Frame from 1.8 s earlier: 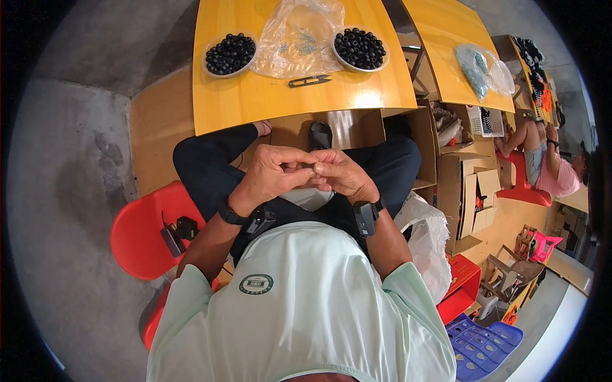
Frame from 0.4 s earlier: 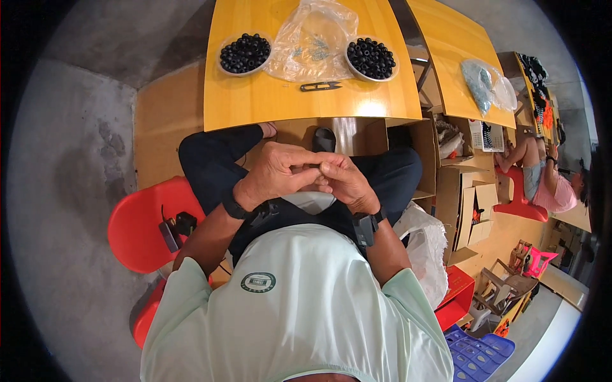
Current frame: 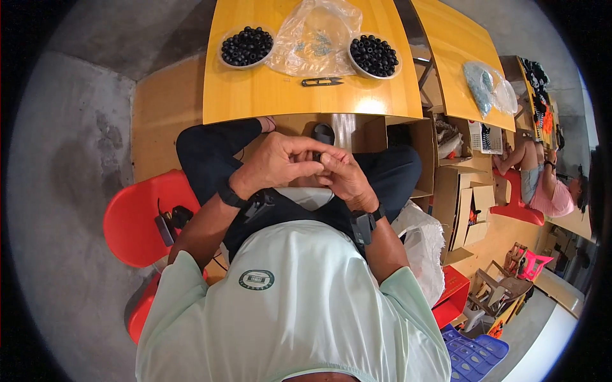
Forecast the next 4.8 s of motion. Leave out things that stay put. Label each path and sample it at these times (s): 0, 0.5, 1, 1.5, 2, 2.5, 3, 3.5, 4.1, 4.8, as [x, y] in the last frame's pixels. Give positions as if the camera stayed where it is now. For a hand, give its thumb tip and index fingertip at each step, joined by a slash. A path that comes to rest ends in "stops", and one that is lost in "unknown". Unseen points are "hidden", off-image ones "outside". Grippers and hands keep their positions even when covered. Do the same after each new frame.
black round plastic bead: [317, 157] hidden hidden hidden [320, 142] [330, 144] [335, 146] [376, 140] hidden hidden
left hand: [319, 167]/[326, 151] [312, 139]/[317, 143] [311, 138]/[310, 147] [304, 140]/[307, 144] [290, 128]/[302, 134] [277, 94]/[271, 97] [277, 93]/[271, 94] [270, 93]/[266, 97] [274, 94]/[270, 97] [276, 94]/[269, 98]
right hand: [324, 154]/[307, 155] [303, 152]/[298, 155] [298, 151]/[294, 155] [290, 153]/[289, 156] [328, 143]/[310, 141] [344, 148]/[318, 143] [346, 149]/[325, 143] [386, 143]/[370, 136] [447, 161]/[448, 154] [430, 140]/[430, 139]

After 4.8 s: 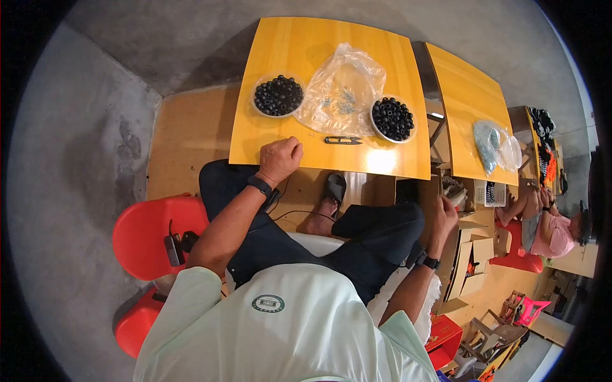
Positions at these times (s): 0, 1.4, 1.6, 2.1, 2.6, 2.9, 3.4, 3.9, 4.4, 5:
black round plastic bead: hidden [341, 159] [341, 162] [339, 179] [342, 188] [349, 193] [338, 197] [336, 196] stops
left hand: [302, 145]/[296, 148] [303, 145]/[297, 149] [302, 145]/[296, 149] [297, 139]/[293, 141] [276, 95]/[277, 90] [270, 105]/[271, 99] [279, 97]/[276, 95] [257, 97]/[259, 91] [265, 93]/[264, 90] [266, 91]/[267, 87]
right hand: [438, 200]/[438, 198] [348, 158]/[336, 154] [348, 162]/[337, 158] [342, 179]/[332, 176] [345, 188]/[336, 185] [351, 193]/[341, 189] [342, 196]/[333, 193] [339, 195]/[333, 193] [336, 197]/[330, 194] [336, 200]/[330, 196]

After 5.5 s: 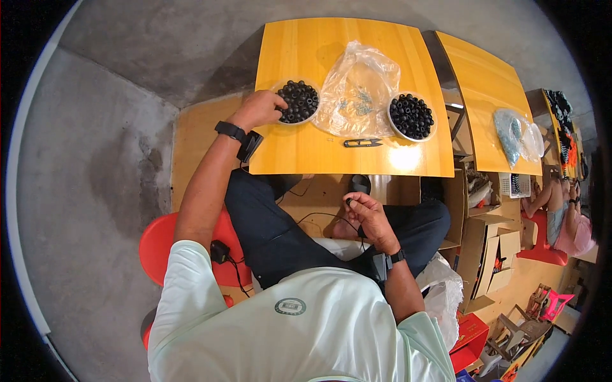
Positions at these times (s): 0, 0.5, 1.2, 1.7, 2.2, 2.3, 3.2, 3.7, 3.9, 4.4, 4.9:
left hand: [274, 113]/[283, 107] [274, 113]/[281, 107] [279, 111]/[283, 108] [297, 131]/[298, 126] [320, 145]/[320, 138] [325, 143]/[324, 136] [348, 198]/[350, 194] [352, 204]/[358, 198] [352, 208]/[357, 202] [354, 215]/[360, 201] [351, 216]/[357, 206]

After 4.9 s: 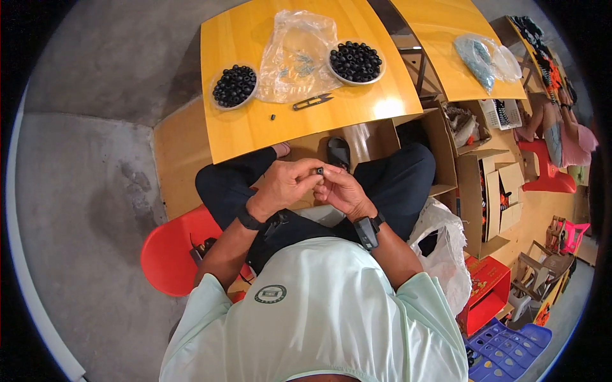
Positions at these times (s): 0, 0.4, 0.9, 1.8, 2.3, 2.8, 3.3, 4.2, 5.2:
small black plastic plunger: [273, 117] [271, 116] [282, 129] [312, 166] [313, 167] [312, 170] hidden hidden hidden
left hand: [316, 178]/[320, 165] [273, 118]/[267, 113] [289, 133]/[288, 131] [307, 168]/[310, 161] [310, 171]/[312, 164] [311, 174]/[312, 166] [310, 177]/[312, 167] [311, 177]/[315, 166] [318, 182]/[322, 168]

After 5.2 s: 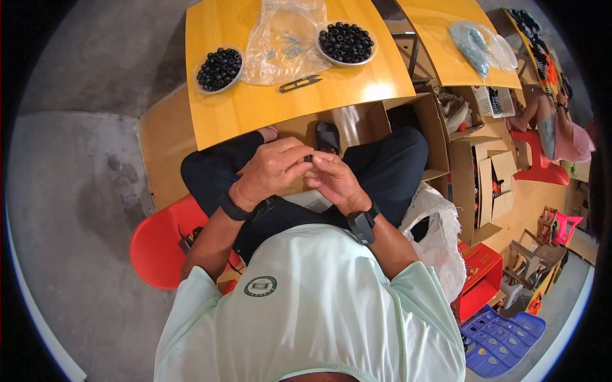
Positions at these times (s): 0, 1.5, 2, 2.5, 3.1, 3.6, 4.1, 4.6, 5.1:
left hand: [307, 165]/[310, 151] [304, 140]/[307, 138] [304, 142]/[308, 132] [305, 159]/[312, 142] [309, 163]/[319, 147] [303, 166]/[307, 156] [309, 151]/[309, 140] [309, 143]/[305, 155] [309, 143]/[305, 152]
right hand: [316, 155]/[304, 160] [289, 162]/[286, 158] [298, 153]/[291, 150] [321, 148]/[298, 149] [315, 156]/[295, 154] [314, 153]/[297, 158] [303, 155]/[293, 164] [299, 162]/[295, 169] [298, 157]/[297, 169]

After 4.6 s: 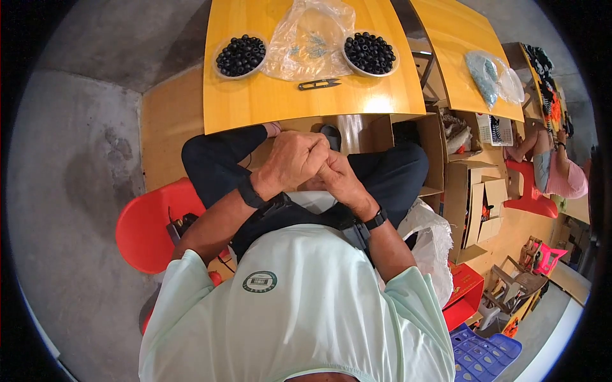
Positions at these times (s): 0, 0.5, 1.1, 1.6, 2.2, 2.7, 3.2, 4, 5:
black round plastic bead: hidden hidden hidden [327, 145] [322, 150] [324, 151] [325, 152] [317, 154] [309, 149]
left hand: [323, 143]/[316, 155] [324, 143]/[316, 151] [320, 137]/[313, 146] [325, 162]/[327, 135] [319, 162]/[323, 140] [320, 161]/[325, 143] [317, 160]/[330, 145] [309, 160]/[317, 147] [307, 154]/[313, 141]
right hand: [309, 161]/[303, 166] [309, 155]/[305, 167] [306, 150]/[299, 158] [333, 140]/[313, 146] [334, 144]/[313, 149] [336, 145]/[315, 150] [334, 146]/[314, 149] [327, 144]/[309, 154] [316, 150]/[310, 146]

